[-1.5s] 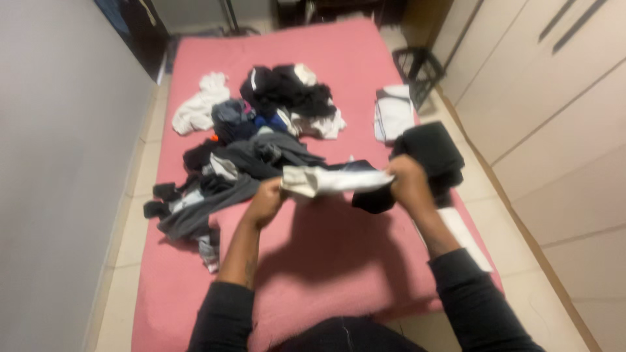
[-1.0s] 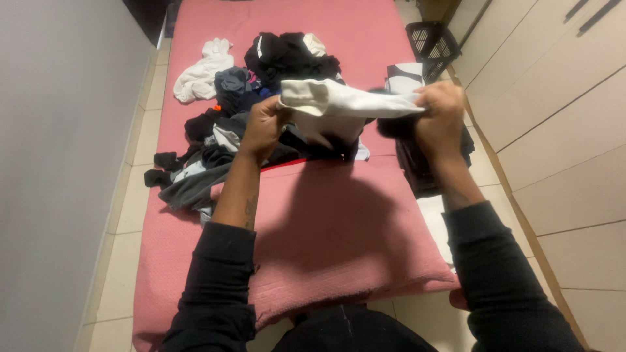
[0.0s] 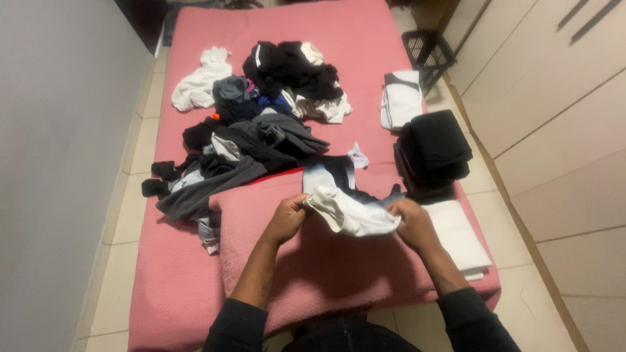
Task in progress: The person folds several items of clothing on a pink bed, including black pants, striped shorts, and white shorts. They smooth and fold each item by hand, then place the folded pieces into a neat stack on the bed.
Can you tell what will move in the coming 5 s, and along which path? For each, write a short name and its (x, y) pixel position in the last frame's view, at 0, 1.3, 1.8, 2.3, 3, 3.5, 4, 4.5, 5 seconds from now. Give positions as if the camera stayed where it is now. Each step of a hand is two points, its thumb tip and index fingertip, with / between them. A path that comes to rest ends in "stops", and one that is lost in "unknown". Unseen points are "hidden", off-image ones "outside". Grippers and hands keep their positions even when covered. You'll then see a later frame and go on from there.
white and black gradient soccer jersey: (348, 203) (372, 190) (372, 191) (328, 227) (318, 237) (311, 231) (309, 227) (317, 228) (318, 226)
left hand: (315, 203)/(321, 206) (373, 237)/(374, 235) (287, 163)/(293, 160) (244, 248)/(242, 241) (231, 244)/(225, 228) (226, 209)/(222, 206) (227, 246)/(224, 238) (222, 240)/(222, 236) (208, 209)/(203, 196)
right hand: (393, 215)/(394, 214) (393, 195)/(388, 191) (422, 190)/(411, 171) (414, 209)/(409, 212) (360, 205)/(358, 193) (313, 221)/(312, 213) (357, 191)/(362, 176) (394, 184)/(399, 182) (398, 179)/(400, 172)

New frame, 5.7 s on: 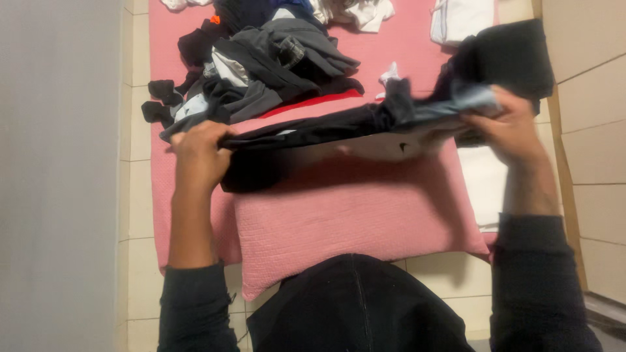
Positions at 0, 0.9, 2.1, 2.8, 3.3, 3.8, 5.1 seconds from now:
white and black gradient soccer jersey: (347, 132) (344, 165) (334, 171) (334, 161) (338, 160) (335, 169) (332, 166)
left hand: (224, 148)/(235, 137) (244, 174)/(241, 175) (217, 172)/(214, 172) (217, 164)/(207, 160) (285, 212)/(268, 181) (243, 233)/(239, 216) (235, 201)/(231, 200)
right hand: (463, 118)/(467, 110) (415, 193)/(420, 171) (363, 139)/(355, 129) (375, 120)/(376, 104) (390, 217)/(394, 173) (401, 232)/(402, 203) (429, 145)/(444, 133)

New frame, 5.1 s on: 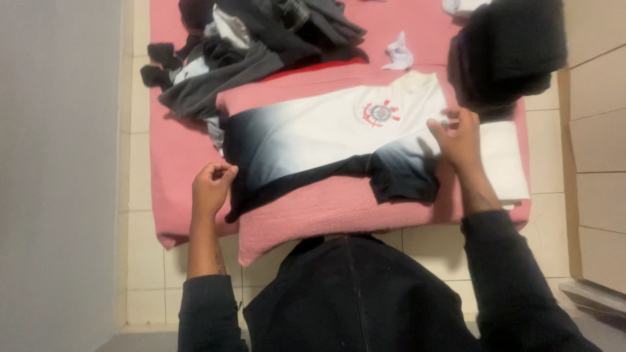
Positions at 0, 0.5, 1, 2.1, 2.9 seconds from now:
white and black gradient soccer jersey: (335, 139) (343, 142) (335, 146) (347, 166) (340, 174)
left hand: (234, 168)/(230, 168) (284, 126)/(269, 99) (257, 134)/(248, 123) (240, 188)/(239, 178) (247, 171)/(245, 164)
right hand: (432, 124)/(448, 113) (412, 105)/(414, 111) (415, 109)/(416, 108) (451, 186)/(457, 183) (353, 180)/(349, 165)

